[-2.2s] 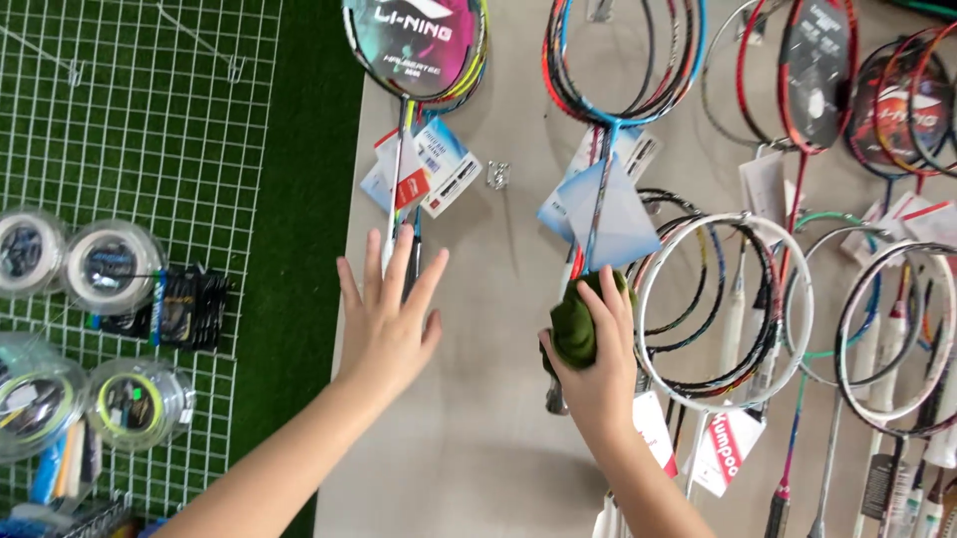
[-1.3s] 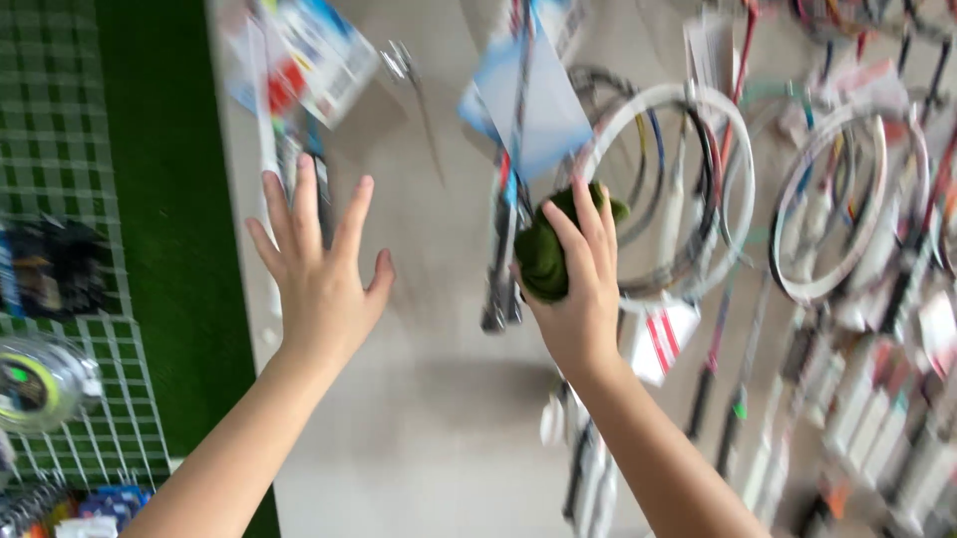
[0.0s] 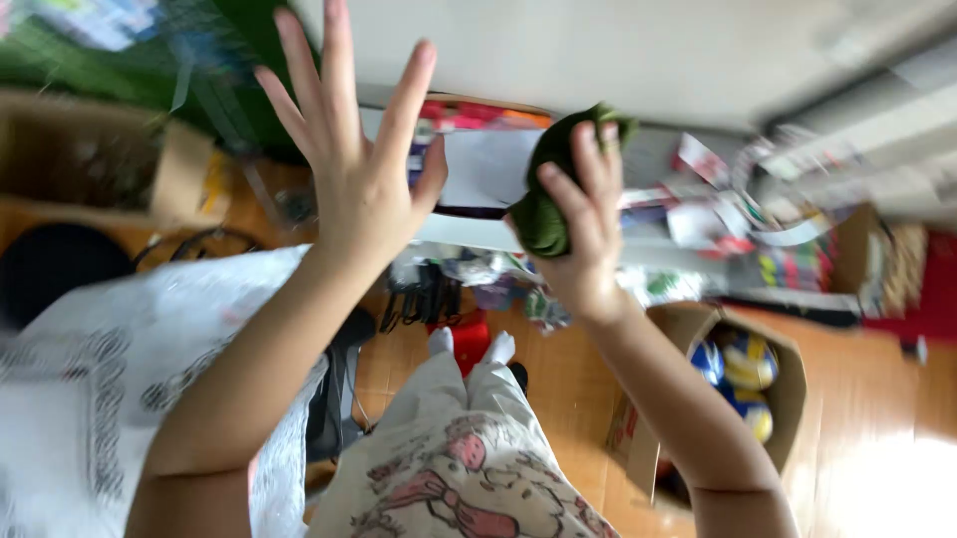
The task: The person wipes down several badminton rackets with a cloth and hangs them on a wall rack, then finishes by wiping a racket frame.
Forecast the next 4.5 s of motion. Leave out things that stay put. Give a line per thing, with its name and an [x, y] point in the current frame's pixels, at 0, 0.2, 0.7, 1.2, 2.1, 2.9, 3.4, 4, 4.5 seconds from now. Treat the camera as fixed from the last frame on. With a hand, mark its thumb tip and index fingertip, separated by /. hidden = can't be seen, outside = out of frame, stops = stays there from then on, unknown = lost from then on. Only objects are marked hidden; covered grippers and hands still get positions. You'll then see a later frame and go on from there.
dark green cloth: [550, 187] [415, 180] [347, 182] stops
purple and white badminton racket: hidden [713, 191] [713, 191] [713, 191] [713, 191] [729, 190] [727, 221] [718, 223] [762, 261]
left hand: [422, 144]/[426, 67] [336, 176]/[280, 101] [270, 196]/[226, 139] [475, 204]/[463, 149] [577, 204]/[612, 160] [600, 190]/[596, 173] [598, 195]/[591, 181] [585, 206]/[586, 188] [625, 244]/[630, 233]
right hand: [509, 210]/[546, 169] [381, 208]/[381, 156] [361, 191]/[378, 103] [489, 200]/[564, 145] [625, 267]/[707, 265] [639, 269]/[712, 265] [594, 227]/[627, 211] [623, 224]/[630, 218] [655, 255]/[666, 252]

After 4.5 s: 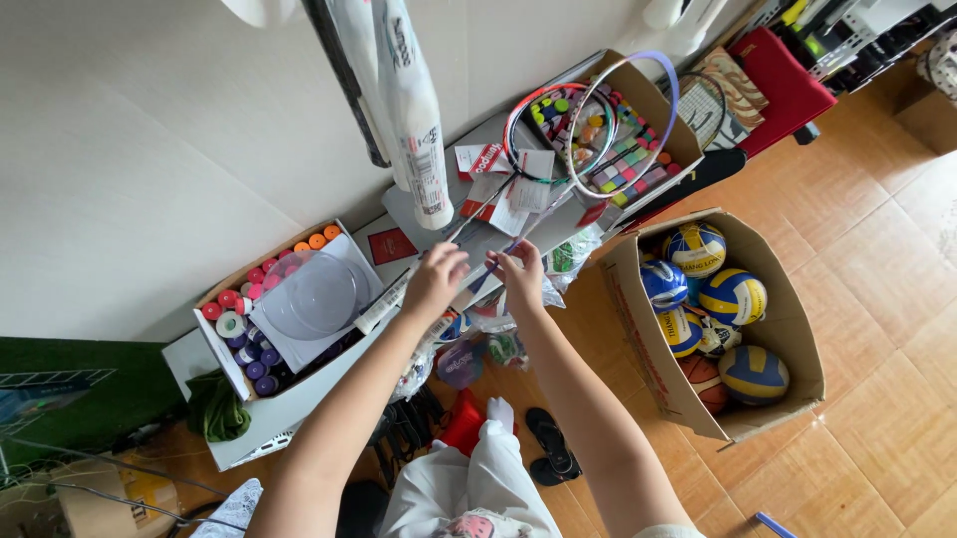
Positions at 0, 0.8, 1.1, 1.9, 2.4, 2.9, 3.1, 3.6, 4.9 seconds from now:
purple and white badminton racket: [559, 200] [608, 289] [617, 323] [210, 349] hidden hidden hidden hidden hidden
left hand: [467, 268]/[464, 256] [483, 367]/[486, 344] [484, 383]/[489, 365] [338, 440]/[324, 412] outside outside outside outside [367, 317]/[295, 303]
right hand: [502, 253]/[512, 241] [530, 314]/[529, 312] [535, 332]/[533, 333] [357, 457]/[408, 420] unknown

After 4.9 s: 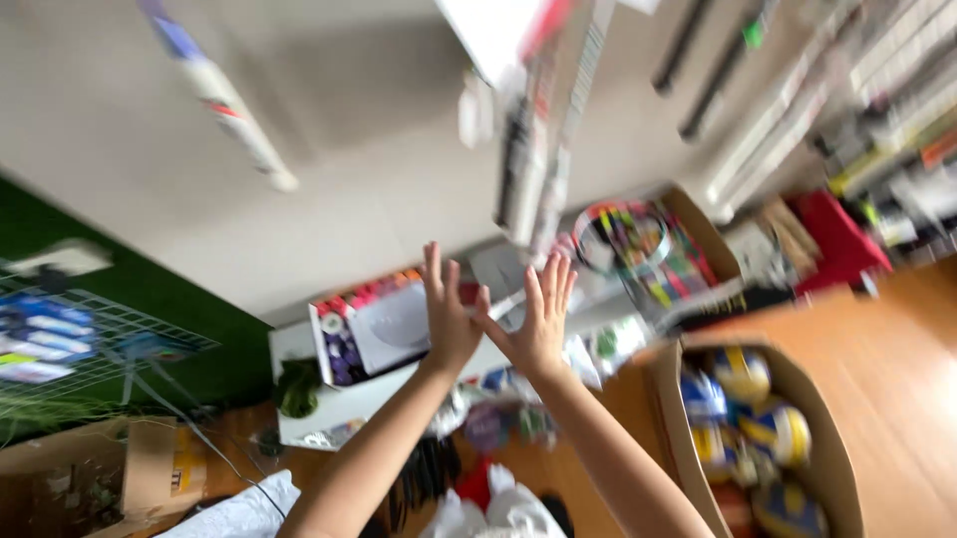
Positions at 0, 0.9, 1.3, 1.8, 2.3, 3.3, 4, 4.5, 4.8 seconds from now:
red and teal badminton racket: [568, 269] [554, 242] [583, 255] [619, 292] [617, 318] [404, 291] outside outside outside
left hand: [482, 286]/[452, 257] [481, 303]/[480, 290] [492, 318]/[491, 304] [504, 354]/[504, 340] [562, 334]/[564, 314] [375, 285]/[380, 266] outside outside outside
right hand: [480, 310]/[534, 264] [527, 331]/[571, 300] [566, 309]/[594, 295] [636, 291]/[629, 287] [637, 316]/[632, 308] [416, 282]/[409, 262] outside outside outside

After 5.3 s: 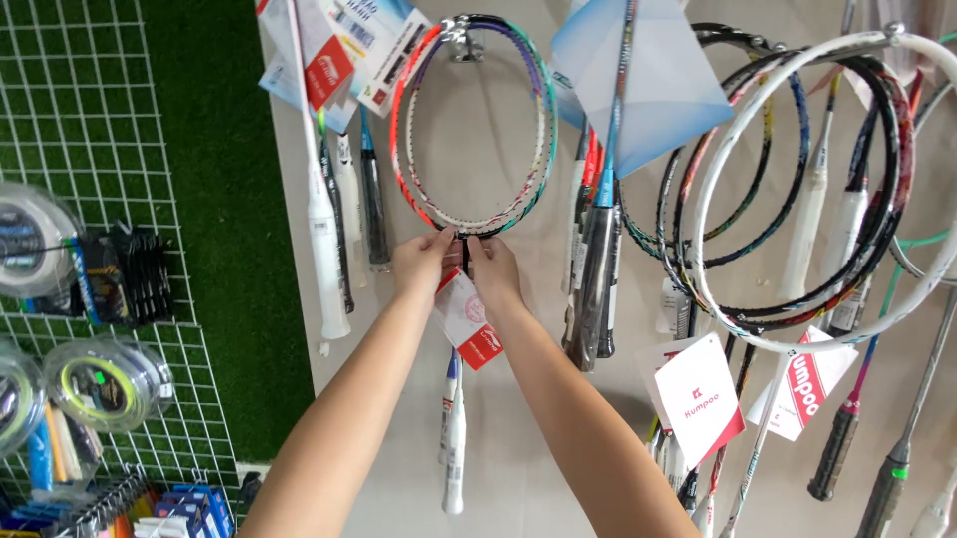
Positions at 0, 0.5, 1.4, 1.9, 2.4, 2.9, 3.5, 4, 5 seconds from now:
red and teal badminton racket: [464, 250] [455, 273] stops
silver badminton racket with black grip: outside outside outside outside outside outside outside outside [510, 422]
left hand: [448, 231]/[453, 238] [481, 362]/[468, 314] outside outside outside outside outside outside [486, 410]/[505, 397]
right hand: [471, 242]/[470, 249] [491, 335]/[518, 293] outside outside outside outside outside outside [517, 423]/[506, 406]

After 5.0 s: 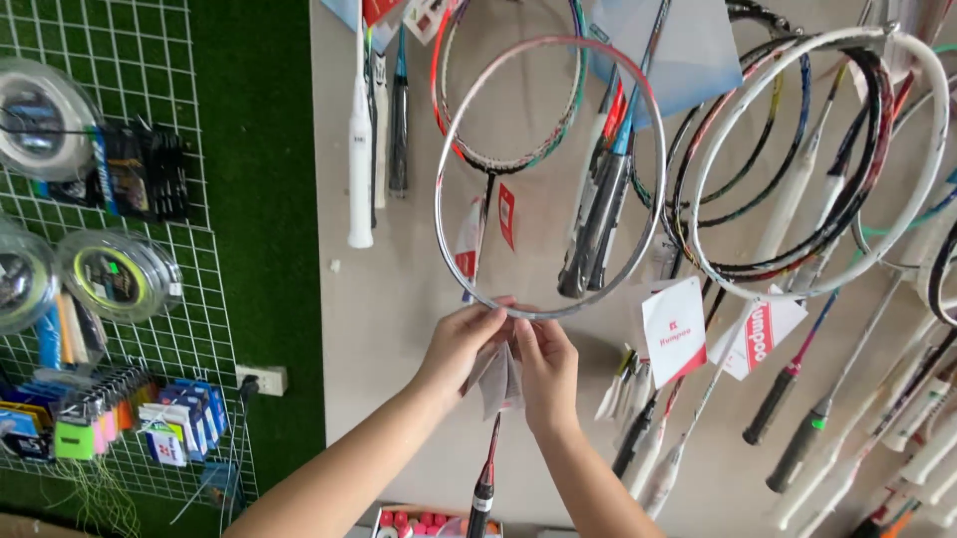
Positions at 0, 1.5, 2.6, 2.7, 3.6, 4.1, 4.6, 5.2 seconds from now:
silver badminton racket with black grip: [511, 329] [467, 195] [475, 182] stops
black badminton racket: hidden hidden hidden hidden outside [655, 537] outside outside
left hand: [496, 310]/[513, 303] [442, 184]/[451, 190] [578, 517]/[575, 466] outside/[592, 511] outside outside outside outside
right hand: [523, 324]/[512, 311] [462, 194]/[454, 195] [566, 512]/[594, 469] outside/[615, 501] outside outside outside outside

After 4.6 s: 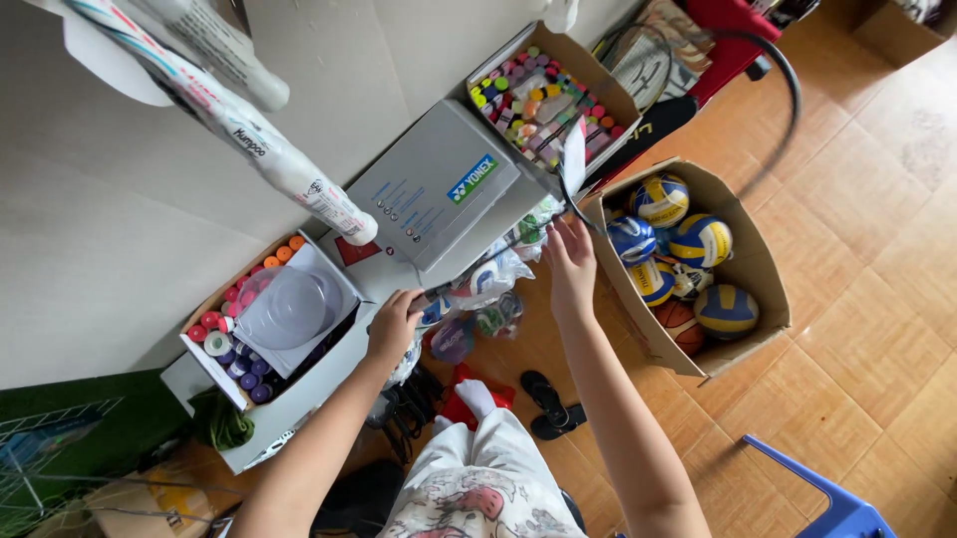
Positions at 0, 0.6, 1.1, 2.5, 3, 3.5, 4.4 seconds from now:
black badminton racket: [562, 214] [549, 301] outside hidden hidden hidden hidden
left hand: [419, 313]/[420, 292] [458, 341]/[448, 322] [194, 438]/[128, 421] unknown
right hand: [558, 235]/[572, 216] [576, 284]/[550, 268] [232, 346]/[206, 362] unknown

